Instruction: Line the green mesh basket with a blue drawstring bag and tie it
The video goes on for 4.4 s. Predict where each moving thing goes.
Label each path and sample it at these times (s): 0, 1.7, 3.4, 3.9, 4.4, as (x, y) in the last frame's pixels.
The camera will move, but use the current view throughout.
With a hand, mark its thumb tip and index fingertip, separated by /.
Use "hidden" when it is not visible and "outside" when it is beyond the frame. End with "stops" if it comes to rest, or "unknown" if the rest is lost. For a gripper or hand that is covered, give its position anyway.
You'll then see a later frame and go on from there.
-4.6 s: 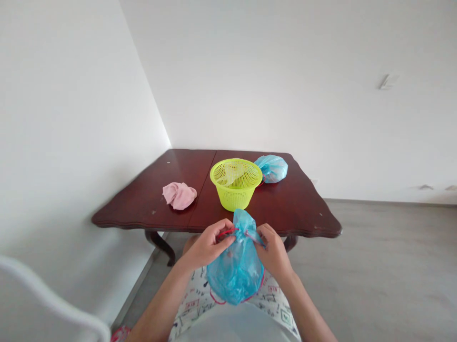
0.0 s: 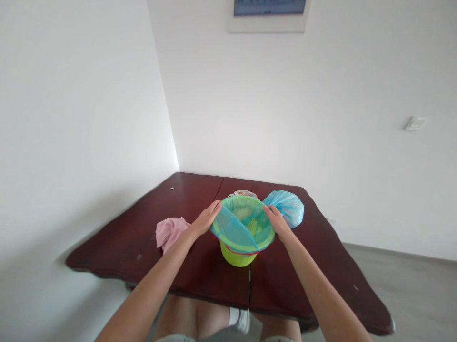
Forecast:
blue drawstring bag: (242, 226) (238, 229) (253, 238) stops
green mesh basket: (241, 232) (257, 237) stops
crumpled white and orange plastic trash: (243, 194) (243, 194) hidden (213, 178) hidden
left hand: (220, 205)/(225, 201) (258, 222)/(252, 216) unknown
right hand: (262, 206)/(261, 209) (270, 251)/(273, 230) (280, 272)/(277, 261) stops

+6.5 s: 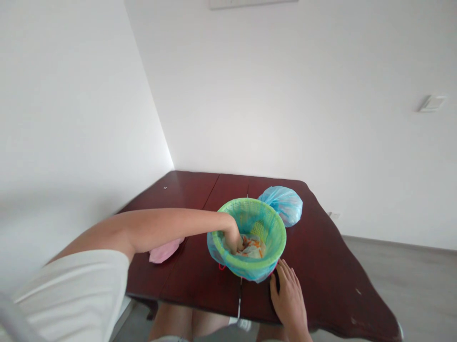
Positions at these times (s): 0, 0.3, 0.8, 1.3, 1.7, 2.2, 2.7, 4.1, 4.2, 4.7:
blue drawstring bag: (247, 240) (247, 240) (246, 238) (246, 242) (245, 240) (243, 238) (243, 237) (243, 252) (242, 251) (246, 255)
crumpled white and orange plastic trash: (251, 249) (236, 256) stops
left hand: (240, 252)/(242, 248) (242, 240)/(251, 237) (209, 241)/(208, 237) (208, 241)/(204, 242) (211, 229)/(209, 232) (210, 240)/(216, 237) (219, 255)/(214, 246) (210, 253)/(215, 255) (208, 251)/(213, 256) (215, 268)/(218, 272)
right hand: (274, 275)/(273, 263) (274, 275)/(272, 263) (281, 263)/(278, 261) (285, 262)/(290, 272) (287, 247)/(291, 246) (273, 254)/(276, 240) (265, 252)/(273, 239) (268, 244)/(276, 265) (269, 241)/(274, 264) (239, 254)/(248, 263)

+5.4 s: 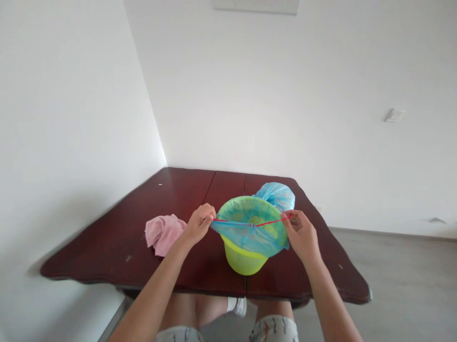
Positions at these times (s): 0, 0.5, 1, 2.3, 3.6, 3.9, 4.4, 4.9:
blue drawstring bag: (252, 231) (255, 227) (255, 224) (269, 237) (260, 238) (258, 242) (260, 244) (257, 246)
left hand: (212, 217)/(211, 224) (216, 190)/(219, 202) (234, 191)/(231, 187) (264, 205)/(260, 171) (266, 191)/(266, 163) (276, 208)/(278, 190) (266, 198)/(262, 203) (262, 193)/(255, 207)
right hand: (281, 215)/(284, 215) (279, 201)/(280, 206) (275, 199)/(276, 196) (292, 191)/(282, 184) (274, 185)/(284, 150) (259, 204)/(248, 178) (275, 205)/(272, 191) (272, 206)/(269, 208)

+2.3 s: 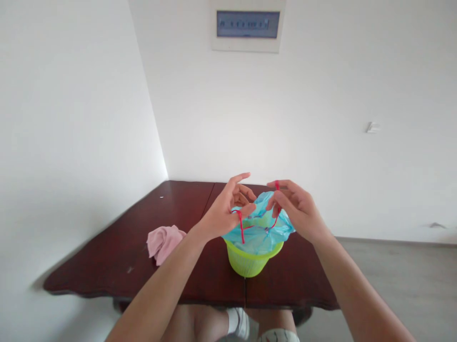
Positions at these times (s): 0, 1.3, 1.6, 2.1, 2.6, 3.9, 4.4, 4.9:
blue drawstring bag: (258, 232) (251, 232) (249, 237) (253, 240) (250, 241) (260, 234) (261, 231) (257, 237)
left hand: (254, 205)/(250, 178) (254, 192)/(255, 171) (263, 206)/(266, 193) (257, 200)/(255, 206) (253, 196)/(249, 209) (242, 217)/(257, 208) (248, 245)/(265, 226) (245, 253)/(244, 251)
right hand: (275, 192)/(269, 188) (261, 188)/(268, 160) (250, 205)/(241, 184) (264, 206)/(262, 195) (261, 207)/(259, 208) unknown

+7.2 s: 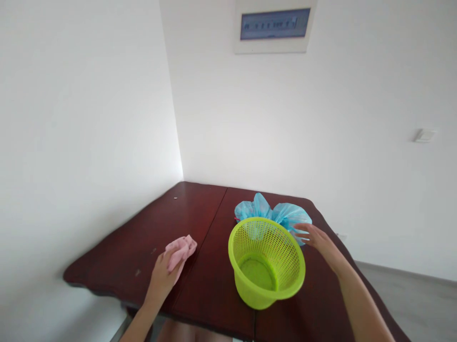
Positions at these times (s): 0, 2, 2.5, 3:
pink cloth: hidden hidden (253, 241) (285, 298)

